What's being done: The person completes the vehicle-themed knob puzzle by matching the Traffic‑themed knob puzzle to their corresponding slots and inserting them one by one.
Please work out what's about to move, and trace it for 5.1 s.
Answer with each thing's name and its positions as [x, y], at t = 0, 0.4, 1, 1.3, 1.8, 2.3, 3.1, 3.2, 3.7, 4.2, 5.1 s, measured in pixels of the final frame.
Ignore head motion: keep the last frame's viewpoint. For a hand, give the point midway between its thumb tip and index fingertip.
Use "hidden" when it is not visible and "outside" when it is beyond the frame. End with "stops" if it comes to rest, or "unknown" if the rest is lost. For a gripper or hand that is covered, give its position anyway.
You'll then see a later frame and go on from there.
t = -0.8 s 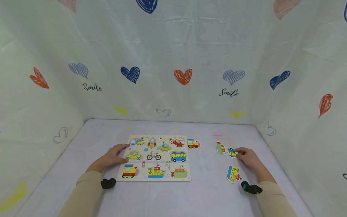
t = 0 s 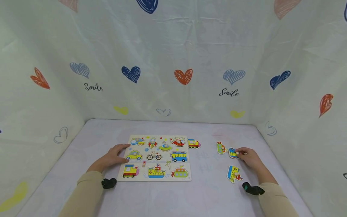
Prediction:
blue bus puzzle piece: [234, 154] [232, 152] [219, 152] [214, 154] [209, 159] [208, 159] [208, 159] [208, 158] [202, 155] [193, 153] [178, 156]
right hand: [237, 155] [235, 154] [219, 154] [214, 155] [208, 160] [208, 161] [208, 160] [208, 160] [202, 157] [192, 154] [179, 157]

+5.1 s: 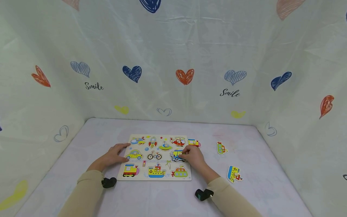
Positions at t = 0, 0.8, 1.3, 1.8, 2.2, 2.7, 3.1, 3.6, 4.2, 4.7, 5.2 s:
right hand: [179, 157] [177, 158] [177, 158] [177, 158] [183, 159] [192, 152] [194, 148] stops

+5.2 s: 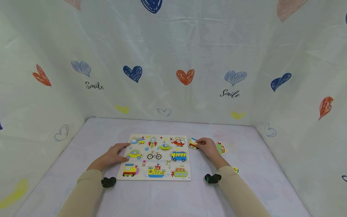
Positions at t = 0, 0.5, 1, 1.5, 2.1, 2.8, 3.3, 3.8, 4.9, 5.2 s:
red and yellow train puzzle piece: [195, 143] [189, 145] [175, 150] [161, 154] [147, 161] [133, 166] [132, 168] stops
right hand: [195, 145] [188, 146] [173, 151] [158, 157] [145, 163] [131, 168] [129, 170] stops

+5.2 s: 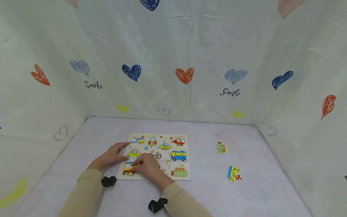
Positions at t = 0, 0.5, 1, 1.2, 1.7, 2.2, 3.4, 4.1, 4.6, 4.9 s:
right hand: [127, 170] [127, 171] [127, 171] [128, 169] [140, 160] [163, 152] [204, 156] [227, 168] [235, 175] [235, 175]

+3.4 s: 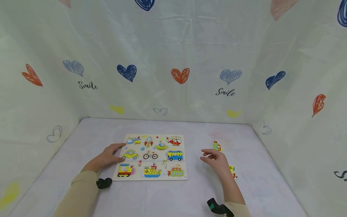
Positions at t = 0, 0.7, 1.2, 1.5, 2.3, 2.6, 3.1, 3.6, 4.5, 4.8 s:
yellow and blue ship puzzle piece: [232, 171] [232, 171] [232, 171] [229, 172] [229, 172] [227, 170] [213, 165] [196, 164] [172, 169] [164, 170]
right hand: [200, 156] [223, 167] [230, 173] [231, 174] [231, 175] [229, 174] [214, 167] [195, 165] [169, 170] [162, 171]

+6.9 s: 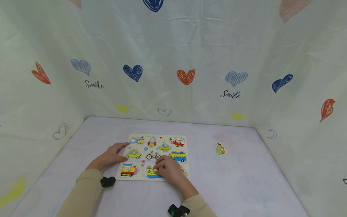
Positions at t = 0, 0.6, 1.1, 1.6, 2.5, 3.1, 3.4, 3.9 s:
right hand: [151, 172] [151, 172] [163, 163] [185, 158] [216, 154] [221, 151] stops

